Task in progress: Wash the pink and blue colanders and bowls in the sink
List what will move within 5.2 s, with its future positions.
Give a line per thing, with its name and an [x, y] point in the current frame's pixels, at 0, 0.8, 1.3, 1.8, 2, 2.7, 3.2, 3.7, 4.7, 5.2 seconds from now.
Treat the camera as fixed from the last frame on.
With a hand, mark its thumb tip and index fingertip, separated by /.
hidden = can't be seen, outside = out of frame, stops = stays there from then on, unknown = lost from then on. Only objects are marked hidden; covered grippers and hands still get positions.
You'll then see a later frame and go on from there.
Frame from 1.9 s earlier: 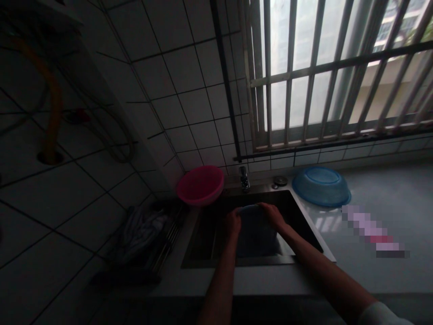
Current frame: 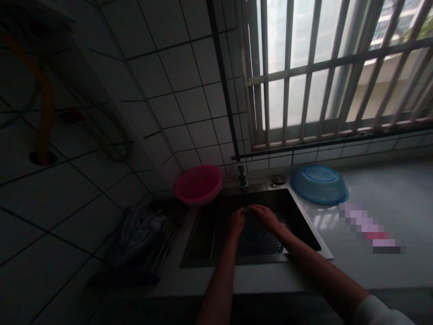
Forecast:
blue perforated plastic colander: [259, 233] [258, 233] [255, 221] [256, 227] [256, 230] [258, 232] [257, 231] [254, 227] stops
left hand: [243, 213]/[246, 209] [243, 211]/[246, 208] [238, 211]/[235, 202] [240, 208]/[241, 206] [243, 208]/[242, 207] [242, 210]/[245, 206] [240, 213]/[244, 208] [235, 210]/[237, 206] stops
right hand: [257, 211]/[248, 207] [260, 210]/[251, 205] [267, 202]/[260, 198] [262, 206]/[256, 202] [260, 206]/[254, 203] [259, 209]/[250, 203] [259, 210]/[251, 206] [262, 207]/[255, 203] stops

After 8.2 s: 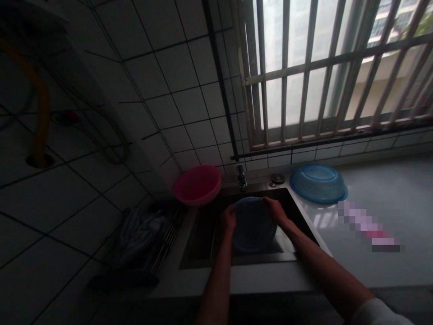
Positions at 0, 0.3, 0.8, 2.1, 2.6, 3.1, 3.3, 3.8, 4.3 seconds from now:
blue perforated plastic colander: [254, 225] [257, 233] [258, 233] [256, 227] [256, 228] [255, 224] [255, 229] stops
left hand: [235, 208]/[236, 205] [242, 214]/[246, 208] [243, 214]/[247, 208] [238, 211]/[240, 206] [239, 211]/[241, 205] [239, 210]/[238, 204] [240, 211]/[243, 204] stops
right hand: [264, 204]/[258, 202] [256, 211]/[248, 207] [256, 211]/[248, 207] [263, 206]/[256, 203] [264, 205]/[258, 202] [267, 204]/[261, 201] [259, 208]/[251, 204] [257, 210]/[248, 206] [259, 207]/[253, 204]

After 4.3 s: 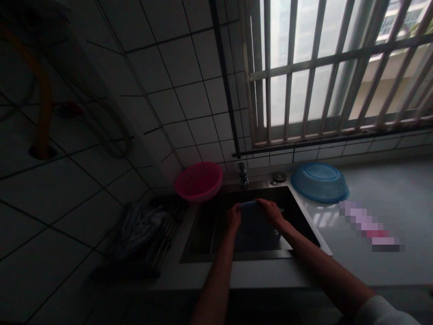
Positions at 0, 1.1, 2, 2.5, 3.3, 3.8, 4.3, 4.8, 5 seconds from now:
blue perforated plastic colander: [256, 227] [242, 222] [253, 217] [252, 219] [256, 219] [248, 221] stops
green dishcloth: [279, 210] [274, 187] [245, 203] [251, 200] [258, 198] [242, 206] [251, 196] [257, 196] [255, 201]
left hand: [239, 207]/[242, 203] [228, 211]/[234, 211] [236, 199]/[240, 206] [238, 198]/[241, 208] [241, 201]/[245, 205] [235, 202]/[238, 208] unknown
right hand: [259, 204]/[253, 201] [273, 183]/[265, 182] [243, 213]/[235, 206] [243, 218]/[235, 215] [254, 204]/[251, 196] [250, 213]/[242, 206] [250, 210]/[244, 202] [251, 209]/[246, 200] [247, 217]/[240, 209]

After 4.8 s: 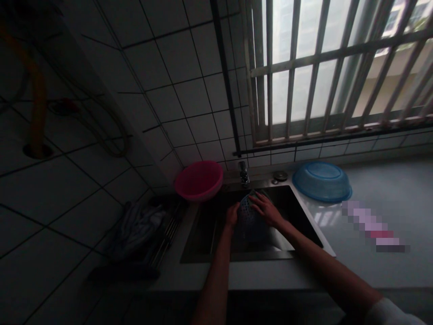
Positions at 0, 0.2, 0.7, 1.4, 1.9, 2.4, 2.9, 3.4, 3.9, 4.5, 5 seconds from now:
green dishcloth: [258, 196] [256, 201] [253, 201] [250, 200] [247, 202] [241, 213] [243, 203] [251, 202] [253, 204] [258, 199] [254, 199]
left hand: [240, 201]/[243, 206] [240, 200]/[242, 206] [237, 202]/[240, 205] [240, 199]/[243, 206] [240, 200]/[242, 206] [233, 200]/[236, 206] [238, 200]/[241, 207] [240, 200]/[244, 207] [232, 205]/[237, 208] [240, 200]/[243, 205] [238, 199]/[242, 206]
right hand: [252, 209]/[247, 200] [248, 217]/[241, 208] [248, 219]/[240, 211] [248, 216]/[242, 208] [247, 218]/[240, 211] [245, 223]/[237, 219] [248, 214]/[240, 207] [251, 209]/[246, 201] stops

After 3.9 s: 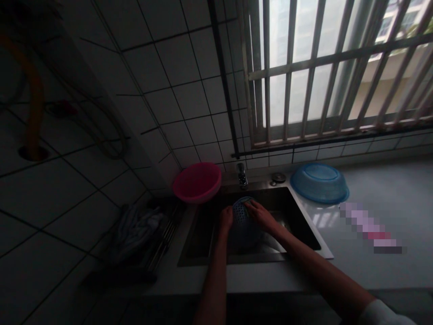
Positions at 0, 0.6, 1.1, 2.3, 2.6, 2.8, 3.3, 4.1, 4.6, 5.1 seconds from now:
blue perforated plastic colander: [246, 224] [251, 222] [251, 223] [249, 223] [251, 222] [251, 224] [248, 223] [252, 215] stops
left hand: [230, 207]/[235, 210] [238, 202]/[241, 207] [236, 201]/[240, 208] [234, 201]/[239, 209] [238, 201]/[241, 206] [238, 201]/[241, 207] [232, 200]/[237, 209] [236, 199]/[240, 203] stops
right hand: [249, 212]/[243, 204] [248, 214]/[242, 205] [249, 213]/[243, 205] [249, 214]/[243, 205] [247, 216]/[242, 207] [247, 216]/[240, 208] [251, 212]/[245, 204] [244, 225]/[234, 219] stops

